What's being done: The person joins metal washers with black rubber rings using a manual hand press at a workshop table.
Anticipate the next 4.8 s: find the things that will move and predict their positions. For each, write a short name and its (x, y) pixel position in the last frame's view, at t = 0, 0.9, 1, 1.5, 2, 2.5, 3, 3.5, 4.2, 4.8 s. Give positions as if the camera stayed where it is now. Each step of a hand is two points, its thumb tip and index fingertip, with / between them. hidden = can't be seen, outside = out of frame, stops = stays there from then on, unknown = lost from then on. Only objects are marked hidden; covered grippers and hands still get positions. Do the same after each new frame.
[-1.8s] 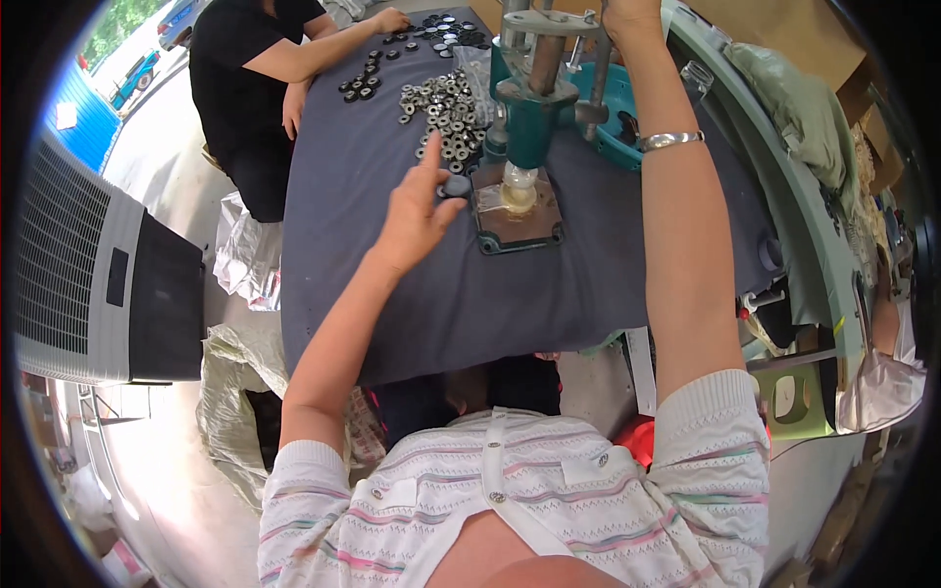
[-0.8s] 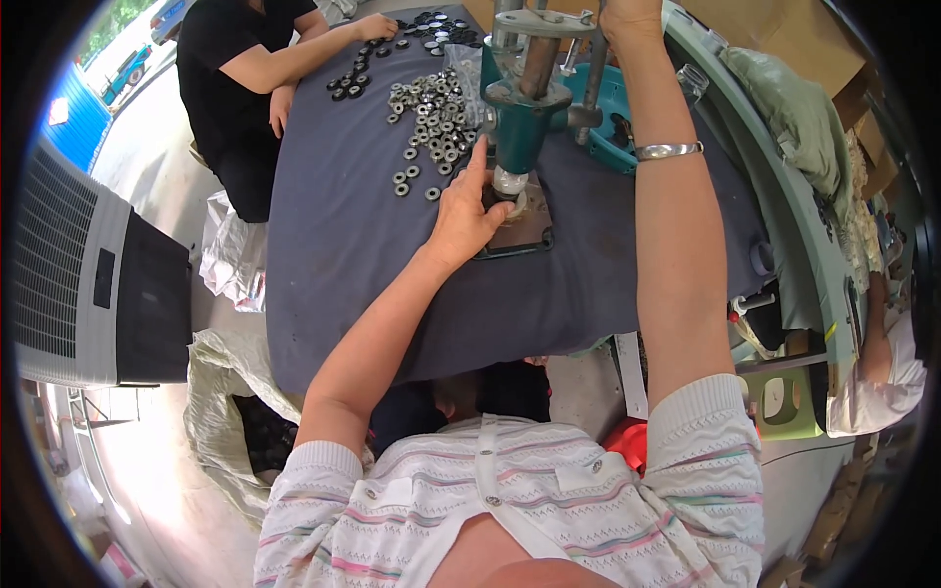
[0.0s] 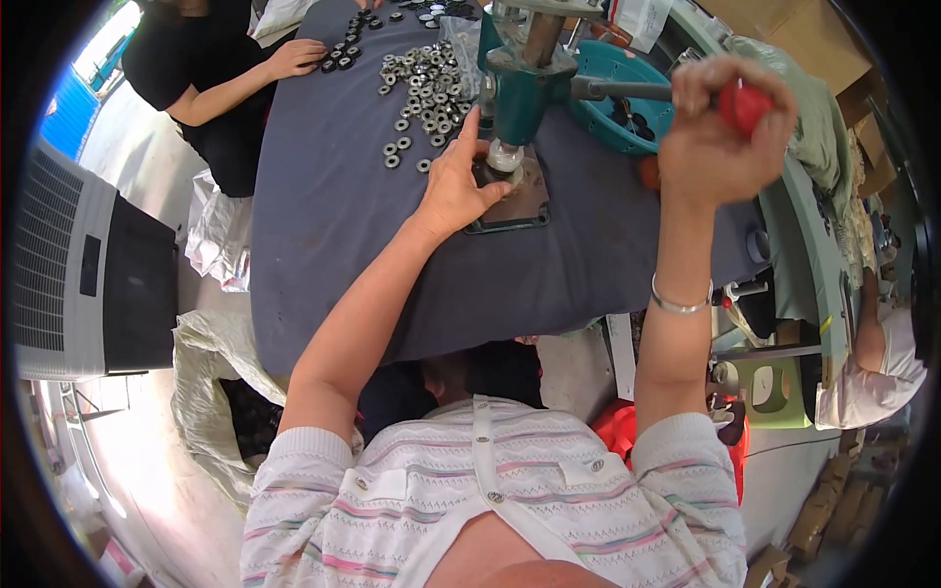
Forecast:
metal press lever with red knob: (659, 93) (631, 167) (640, 165) (643, 142) (644, 119) (594, 24) (600, 19) (610, 31) (610, 27) (564, 32)
black rubber ring with washer and cap: (496, 173) (480, 170) (488, 165) (499, 169) (495, 171) (457, 161) hidden hidden hidden hidden
cluster of black rubber rings with washers: (343, 54) (343, 54) (343, 54) (343, 54) (343, 54) (343, 54) (343, 54) (343, 54) (308, 171) (300, 170)
left hand: (505, 186)/(472, 105) (487, 181)/(473, 116) (495, 179)/(484, 115) (507, 183)/(487, 114) (505, 186)/(480, 116) (467, 177)/(444, 130) (205, 365)/(185, 352) (302, 178)/(302, 167) (326, 207)/(319, 187) (299, 189)/(293, 171)
right hand: (778, 118)/(745, 65) (641, 263)/(636, 237) (651, 266)/(645, 239) (699, 221)/(688, 207) (735, 165)/(711, 139) outside outside outside outside outside

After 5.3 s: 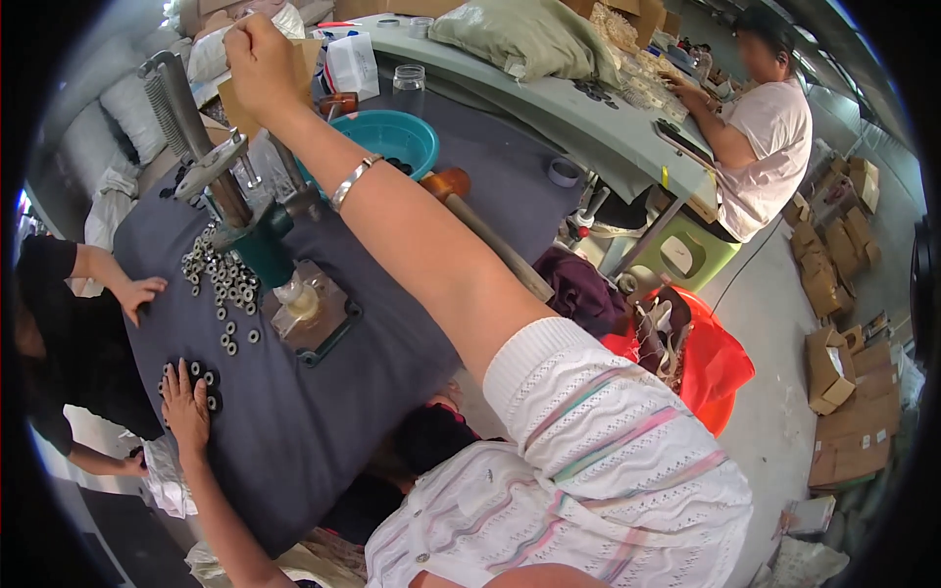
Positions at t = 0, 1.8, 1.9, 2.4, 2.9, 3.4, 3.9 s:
metal press lever with red knob: (284, 150) (278, 141) (279, 142) (274, 142) (317, 112) (305, 130) (296, 135)
cluster of black rubber rings with washers: (196, 388) (238, 382) stops
black rubber ring with washer and cap: hidden (169, 306) (169, 306) (169, 306) (169, 306) (166, 325) (164, 343)
left hand: (197, 378)/(177, 358) (194, 383)/(178, 367) (199, 379)/(183, 361) (201, 379)/(187, 354) (173, 351)/(165, 338) (182, 308)/(178, 308) (167, 342)/(164, 338)
right hand: (239, 32)/(242, 33) (248, 27)/(253, 28) (251, 21)/(254, 24) (243, 28)/(248, 30) outside/(266, 9) (267, 14)/(258, 21) (257, 35)/(249, 41)

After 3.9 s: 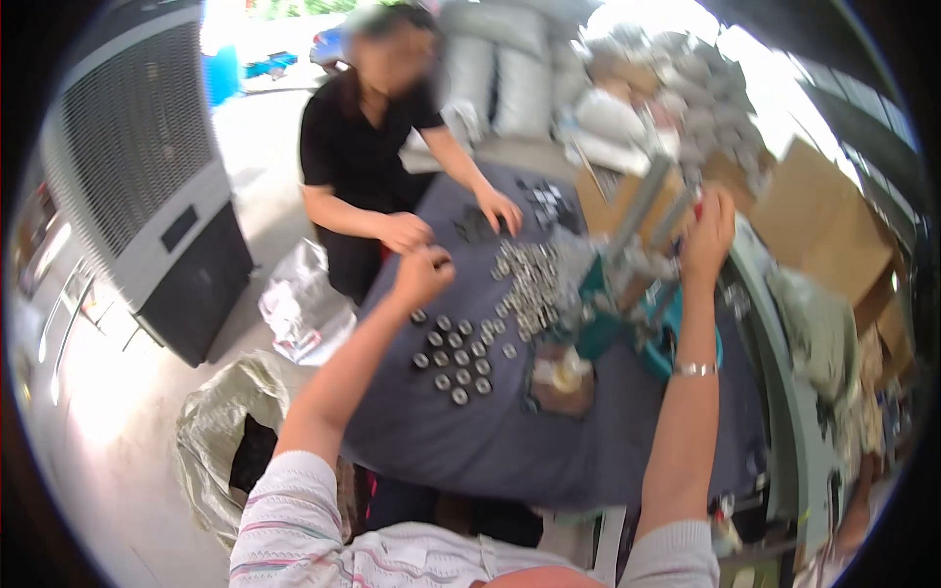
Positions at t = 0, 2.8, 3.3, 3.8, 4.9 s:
metal press lever with red knob: (672, 282) hidden hidden (668, 299) (697, 324)
black rubber ring with washer and cap: (443, 265) (420, 306) (425, 305) (502, 339) (569, 370)
left hand: (446, 267)/(446, 262) (422, 313)/(423, 298) (427, 312)/(428, 296) (502, 352)/(510, 317) (574, 378)/(571, 324)

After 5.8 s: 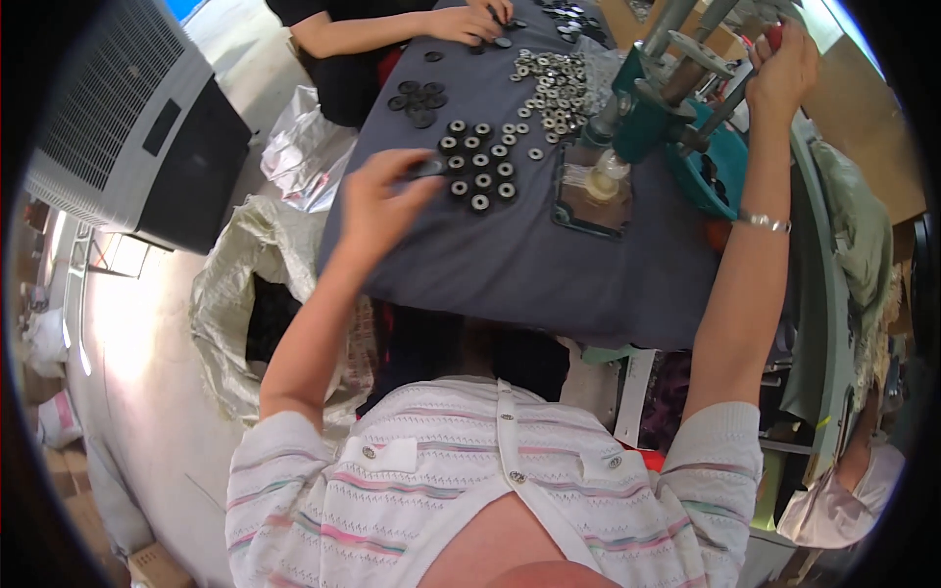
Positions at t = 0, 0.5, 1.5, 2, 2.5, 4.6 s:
black rubber ring with washer and cap: (422, 119) (422, 119) (408, 132) (426, 168) (433, 166) hidden
left hand: (430, 186)/(424, 158) (377, 156)/(374, 133) (414, 140)/(407, 121) (423, 181)/(428, 156) (429, 181)/(436, 157) (511, 247)/(533, 217)
right hand: (789, 26)/(777, 15) (763, 5)/(750, 10) unknown

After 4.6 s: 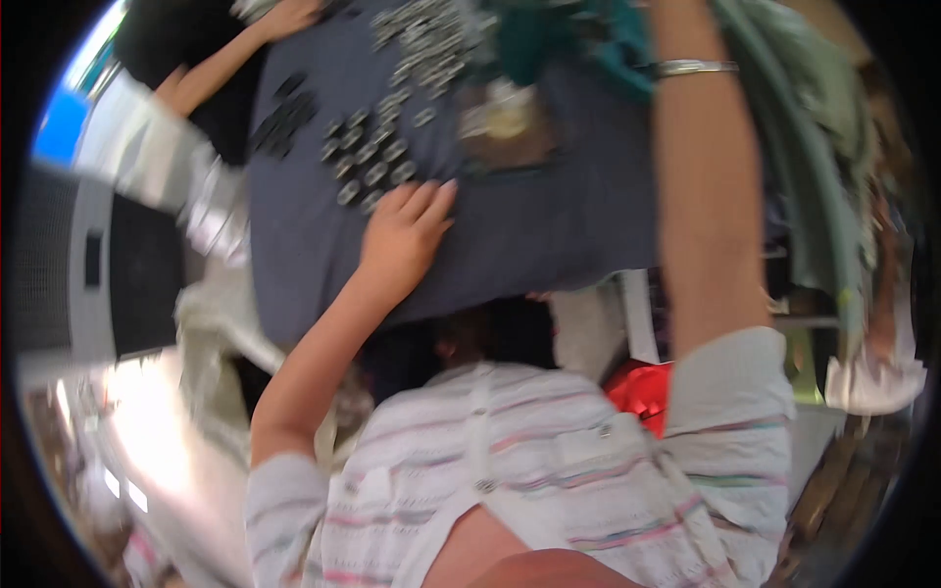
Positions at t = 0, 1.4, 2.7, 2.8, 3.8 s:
metal press lever with red knob: hidden outside outside outside (627, 82)
black rubber ring with washer and cap: hidden hidden (469, 125) (473, 124) (493, 131)
left hand: (429, 233)/(435, 193) (421, 229)/(429, 196) (484, 130)/(461, 70) (482, 131)/(458, 69) (501, 144)/(472, 81)

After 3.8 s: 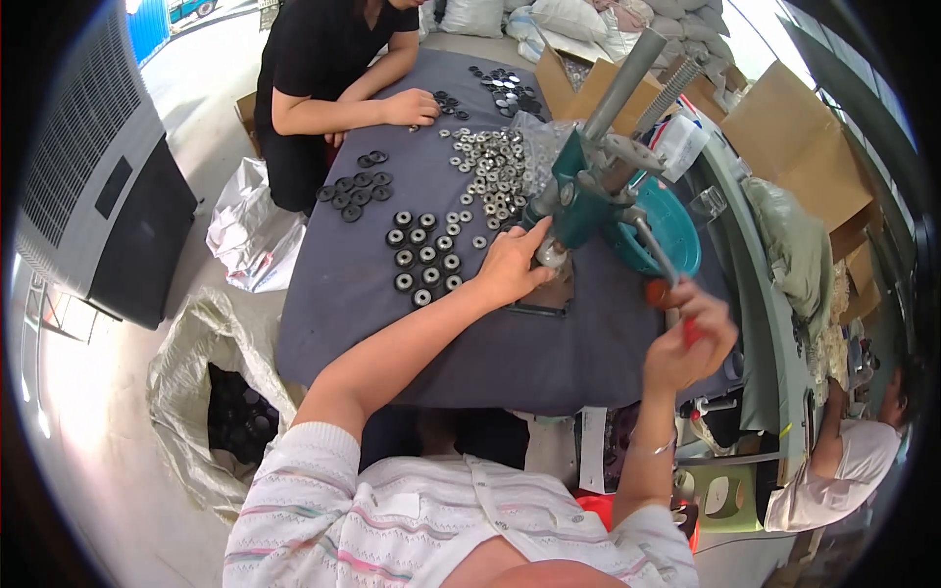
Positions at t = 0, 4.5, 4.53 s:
metal press lever with red knob: (665, 265) (656, 168) (656, 167)
right hand: (710, 336)/(698, 324) (704, 66)/(693, 61) (706, 67)/(694, 62)

